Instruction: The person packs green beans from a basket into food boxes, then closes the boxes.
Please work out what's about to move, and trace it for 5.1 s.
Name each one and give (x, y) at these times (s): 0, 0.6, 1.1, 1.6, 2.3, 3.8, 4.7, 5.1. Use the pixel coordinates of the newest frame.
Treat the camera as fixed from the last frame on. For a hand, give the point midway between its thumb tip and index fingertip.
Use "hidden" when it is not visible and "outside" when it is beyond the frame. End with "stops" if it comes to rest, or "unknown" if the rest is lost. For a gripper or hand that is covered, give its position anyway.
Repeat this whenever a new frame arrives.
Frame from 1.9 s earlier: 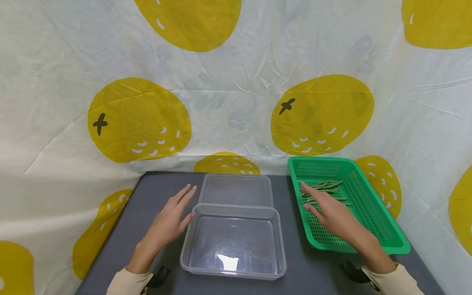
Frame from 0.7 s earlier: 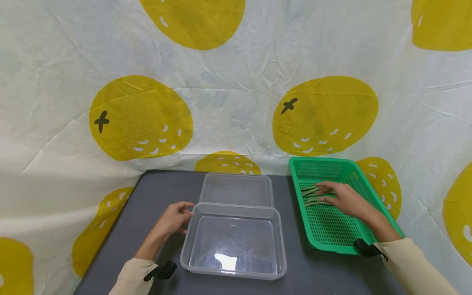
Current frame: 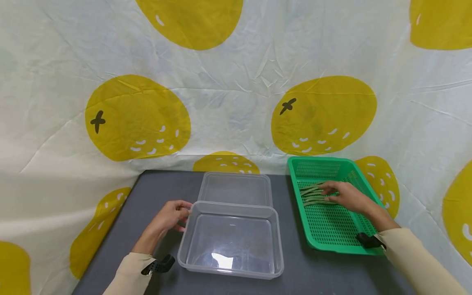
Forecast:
green bean: hidden hidden hidden (322, 203) (323, 205) (320, 195) (301, 199) (293, 204)
right hand: (328, 196) (326, 200) (325, 203) (325, 206) (327, 205) (323, 196) (307, 203) (300, 207)

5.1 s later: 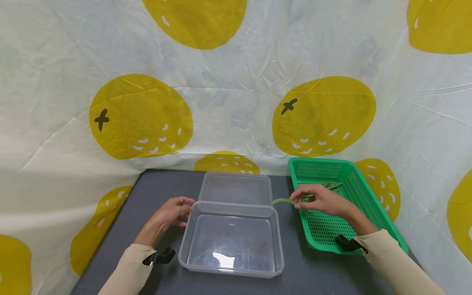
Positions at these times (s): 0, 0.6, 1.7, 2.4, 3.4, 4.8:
green bean: (294, 203) (277, 210) (254, 219) (248, 247) stops
right hand: (300, 205) (286, 212) (263, 223) (286, 210) (320, 197) (329, 200)

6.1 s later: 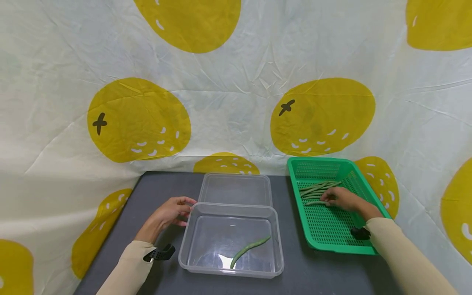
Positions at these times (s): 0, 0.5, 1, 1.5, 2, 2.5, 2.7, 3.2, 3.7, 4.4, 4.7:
green bean: (324, 202) (324, 200) (323, 198) (318, 196) (306, 196) (293, 199) (289, 200) (278, 204) (265, 209) (249, 219) (246, 221)
right hand: (329, 204) (329, 202) (327, 199) (322, 198) (312, 199) (298, 202) (294, 204) (284, 209) (273, 213) (258, 223) (253, 224)

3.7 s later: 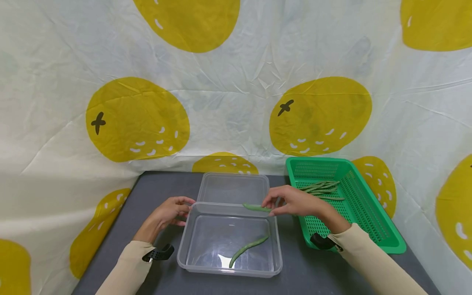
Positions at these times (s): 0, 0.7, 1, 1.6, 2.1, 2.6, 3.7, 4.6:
green bean: (264, 210) (248, 219) (244, 221) (241, 247) stops
right hand: (271, 214) (257, 224) (252, 226) (255, 222) (279, 210) (298, 196) (320, 189) (321, 192)

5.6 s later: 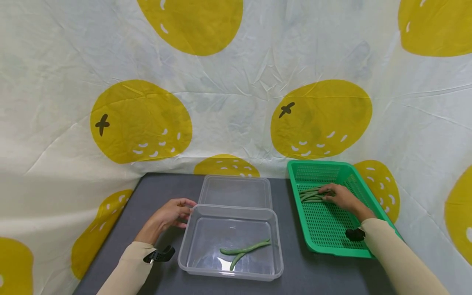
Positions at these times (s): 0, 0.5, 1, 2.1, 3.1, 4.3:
green bean: hidden (322, 188) (323, 188) (322, 192) (321, 190) (300, 196)
right hand: (327, 196) (329, 200) (331, 197) (329, 194) (331, 196) (309, 203)

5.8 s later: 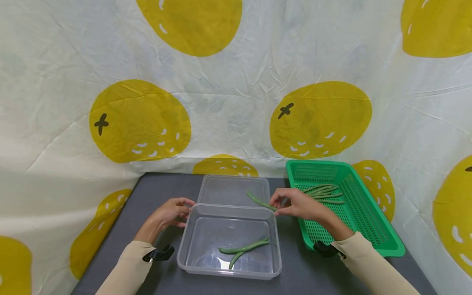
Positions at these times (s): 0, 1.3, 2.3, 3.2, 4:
green bean: (270, 207) (245, 224) (238, 243) stops
right hand: (278, 212) (255, 232) (270, 217) (298, 196) (314, 192)

